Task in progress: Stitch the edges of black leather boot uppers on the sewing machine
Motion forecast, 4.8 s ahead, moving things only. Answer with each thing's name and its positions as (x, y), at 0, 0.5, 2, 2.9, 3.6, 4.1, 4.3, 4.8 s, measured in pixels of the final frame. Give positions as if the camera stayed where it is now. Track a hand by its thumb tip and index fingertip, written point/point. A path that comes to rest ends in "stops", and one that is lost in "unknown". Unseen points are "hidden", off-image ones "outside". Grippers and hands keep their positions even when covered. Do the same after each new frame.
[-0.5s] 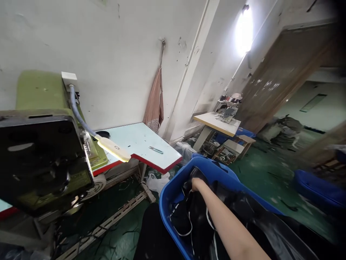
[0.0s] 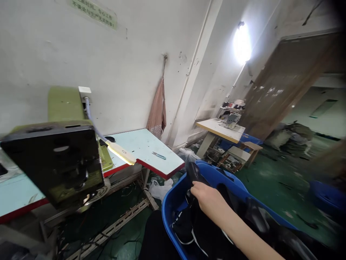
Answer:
black leather boot upper: (201, 213) outside (80, 241) (74, 243) (83, 249) (116, 230) (113, 226) (106, 230)
right hand: (197, 196)/(189, 199) outside (99, 201)/(108, 199) (93, 204)/(97, 203) (82, 210)/(92, 206) unknown

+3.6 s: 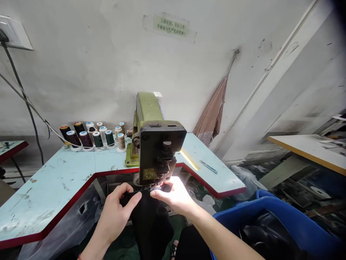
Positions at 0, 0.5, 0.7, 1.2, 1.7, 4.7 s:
black leather boot upper: (151, 225) (174, 225) (171, 220) (165, 220) (139, 225) hidden
left hand: (141, 192)/(132, 199) (148, 194)/(143, 197) (147, 194)/(142, 197) (136, 194)/(132, 197) (109, 192)/(110, 195) unknown

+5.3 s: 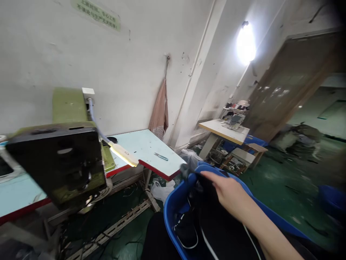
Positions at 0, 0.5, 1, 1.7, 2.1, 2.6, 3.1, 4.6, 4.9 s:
black leather boot upper: (216, 217) (109, 258) (112, 229) (100, 233) (86, 244) (99, 238) (100, 239) (110, 229) (97, 241)
right hand: (213, 185)/(198, 173) (117, 258)/(113, 245) (123, 200)/(134, 202) (109, 200)/(116, 199) (99, 206)/(105, 205) (95, 207)/(106, 205) (94, 206)/(102, 201) (116, 188)/(120, 182) (102, 197)/(109, 196)

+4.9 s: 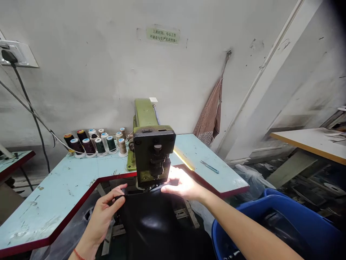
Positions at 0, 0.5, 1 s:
black leather boot upper: (154, 224) (144, 226) (139, 226)
left hand: (125, 195)/(123, 201) (147, 195)/(140, 200) (135, 195)/(126, 204)
right hand: (161, 189)/(165, 190) (150, 192)/(149, 187) (156, 194)/(158, 193)

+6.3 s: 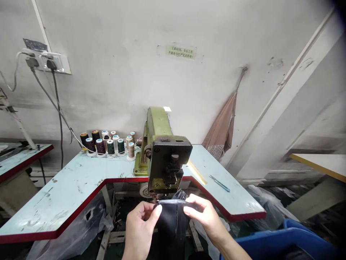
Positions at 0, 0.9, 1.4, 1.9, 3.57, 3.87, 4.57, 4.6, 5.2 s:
black leather boot upper: (170, 231) (156, 230) (150, 227) (162, 237) (159, 236) (146, 234) (151, 235) stops
left hand: (162, 204)/(158, 214) (143, 200)/(138, 206) (142, 195)/(136, 200) (153, 202)/(146, 203) (141, 201)/(134, 206) (130, 197)/(123, 205) (156, 201)/(149, 208) (157, 201)/(149, 208) (149, 201)/(138, 210)
right hand: (183, 207)/(188, 209) (171, 201)/(171, 203) (167, 205)/(167, 204) (162, 202)/(166, 205) unknown

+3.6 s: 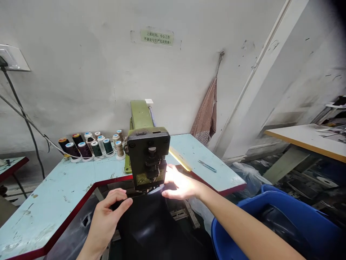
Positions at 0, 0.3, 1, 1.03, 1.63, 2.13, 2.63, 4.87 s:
black leather boot upper: (151, 227) (139, 228) (142, 229) (144, 229) (142, 229) (147, 231) (138, 232) hidden
left hand: (130, 199)/(125, 205) (118, 197)/(113, 206) (146, 195)/(140, 204) (146, 195)/(140, 204) (138, 197)/(128, 208) (144, 198)/(143, 203) (136, 198)/(132, 207) unknown

